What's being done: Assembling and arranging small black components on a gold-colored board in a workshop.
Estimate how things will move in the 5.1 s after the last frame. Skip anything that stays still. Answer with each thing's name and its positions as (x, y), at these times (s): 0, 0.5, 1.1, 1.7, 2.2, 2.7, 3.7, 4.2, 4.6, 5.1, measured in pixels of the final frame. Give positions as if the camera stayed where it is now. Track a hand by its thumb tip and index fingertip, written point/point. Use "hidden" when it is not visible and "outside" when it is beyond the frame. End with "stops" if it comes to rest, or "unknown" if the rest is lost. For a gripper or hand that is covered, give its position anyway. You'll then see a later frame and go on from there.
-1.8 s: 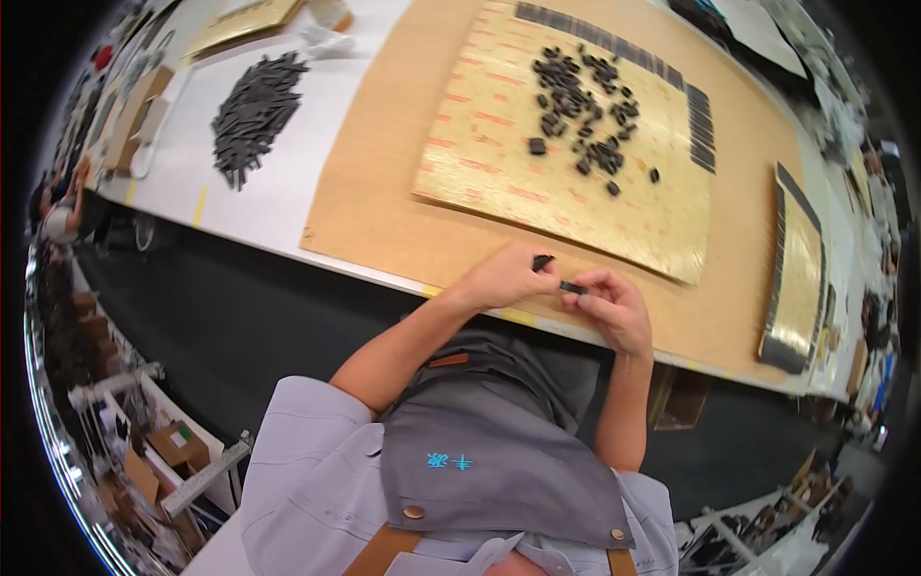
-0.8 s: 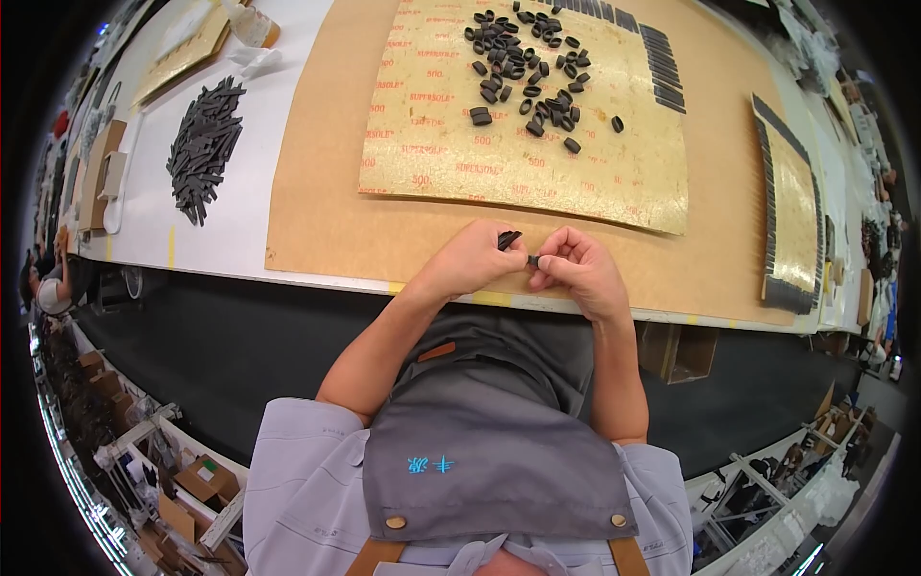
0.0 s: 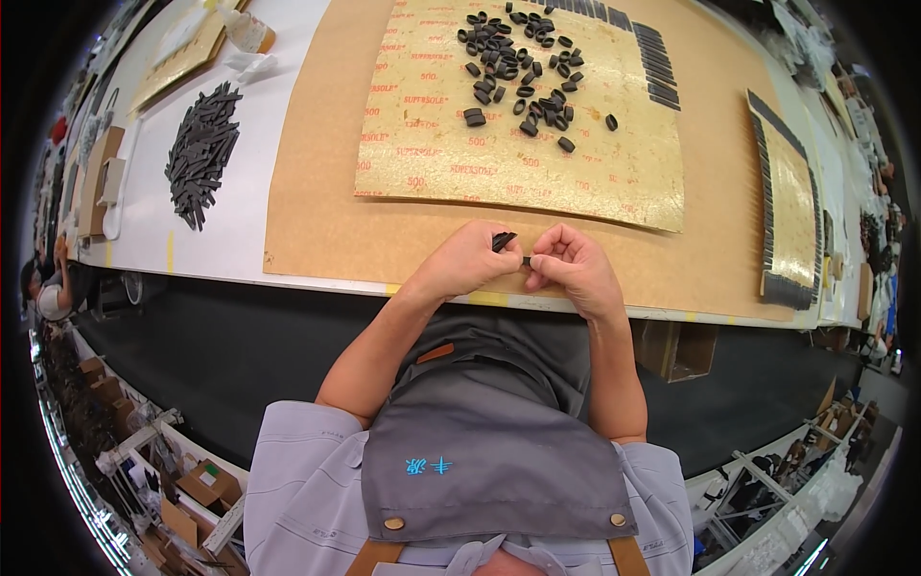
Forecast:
bunch of black strips: (502, 240) (500, 248) (524, 240) (517, 228) (486, 221) (470, 213) (485, 230) (498, 243) stops
small black strip loop: (527, 261) (529, 264) (545, 263) hidden hidden (520, 202) (526, 247) (530, 262) (539, 260) (531, 260)
left hand: (520, 259)/(512, 265) (517, 264)/(512, 268) (536, 262)/(530, 264) (537, 253)/(529, 259) (495, 205)/(523, 192) (494, 197)/(511, 212) (523, 253)/(514, 253) (524, 260)/(517, 264) stops
right hand: (536, 258)/(541, 251) (541, 256)/(540, 252) (551, 257)/(553, 280) (549, 247)/(552, 267) (520, 230)/(523, 230) (543, 207)/(541, 211) (535, 245)/(536, 243) (538, 263)/(538, 260) (556, 263)/(548, 253) (541, 257)/(542, 256)

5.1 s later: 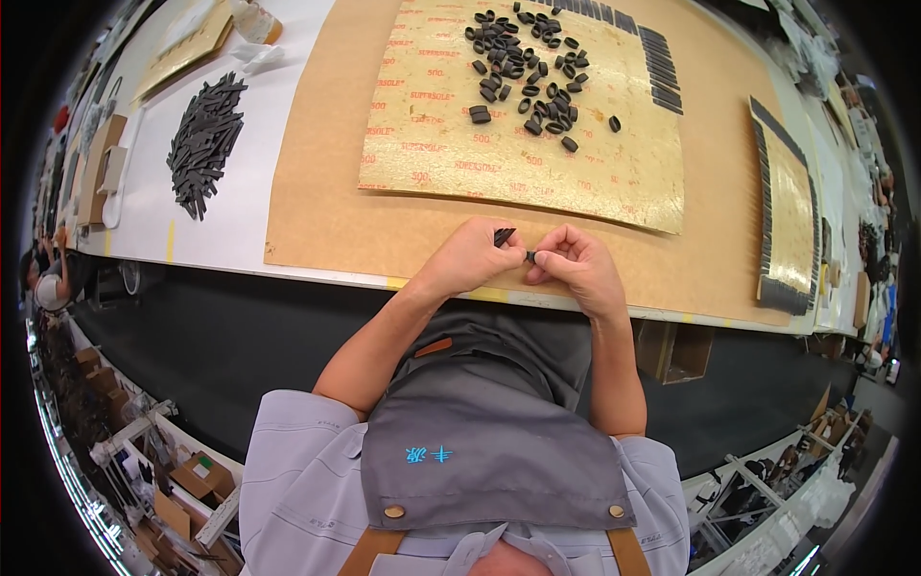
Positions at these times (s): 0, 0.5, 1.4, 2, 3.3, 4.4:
bunch of black strips: (502, 236) (502, 236) (504, 238) (499, 241) (487, 235) (477, 240)
left hand: (521, 254)/(513, 259) (521, 253)/(513, 259) (520, 255)/(511, 260) (520, 257)/(517, 260) (525, 253)/(522, 242) (513, 266)/(511, 251)
right hand: (541, 254)/(543, 253) (538, 255)/(542, 250) (535, 255)/(540, 253) (534, 258)/(532, 276) (538, 250)/(535, 248) (520, 255)/(518, 273)

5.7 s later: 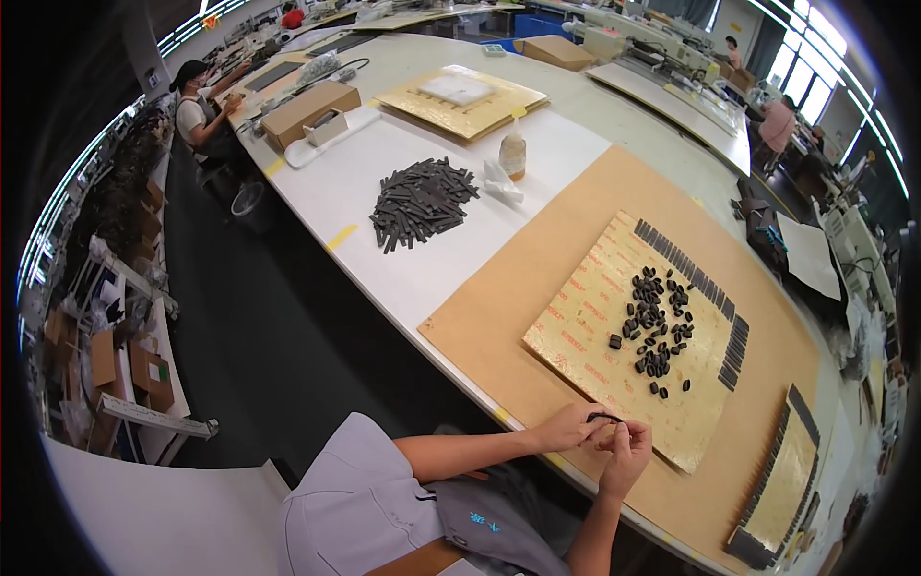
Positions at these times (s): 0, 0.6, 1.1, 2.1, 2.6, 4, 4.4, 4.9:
bunch of black strips: (593, 418) (589, 415) (591, 421) (592, 433) (591, 443) stops
small black strip loop: (610, 418) (614, 427) (601, 445) (617, 442) stops
left hand: (608, 420)/(614, 423) (611, 424)/(609, 430) (599, 449)/(593, 441) (603, 449)/(598, 446) (598, 459)/(594, 454) stops
right hand: (622, 424)/(621, 427) (620, 433)/(620, 431) (606, 444)/(606, 442) (617, 444)/(620, 441) stops

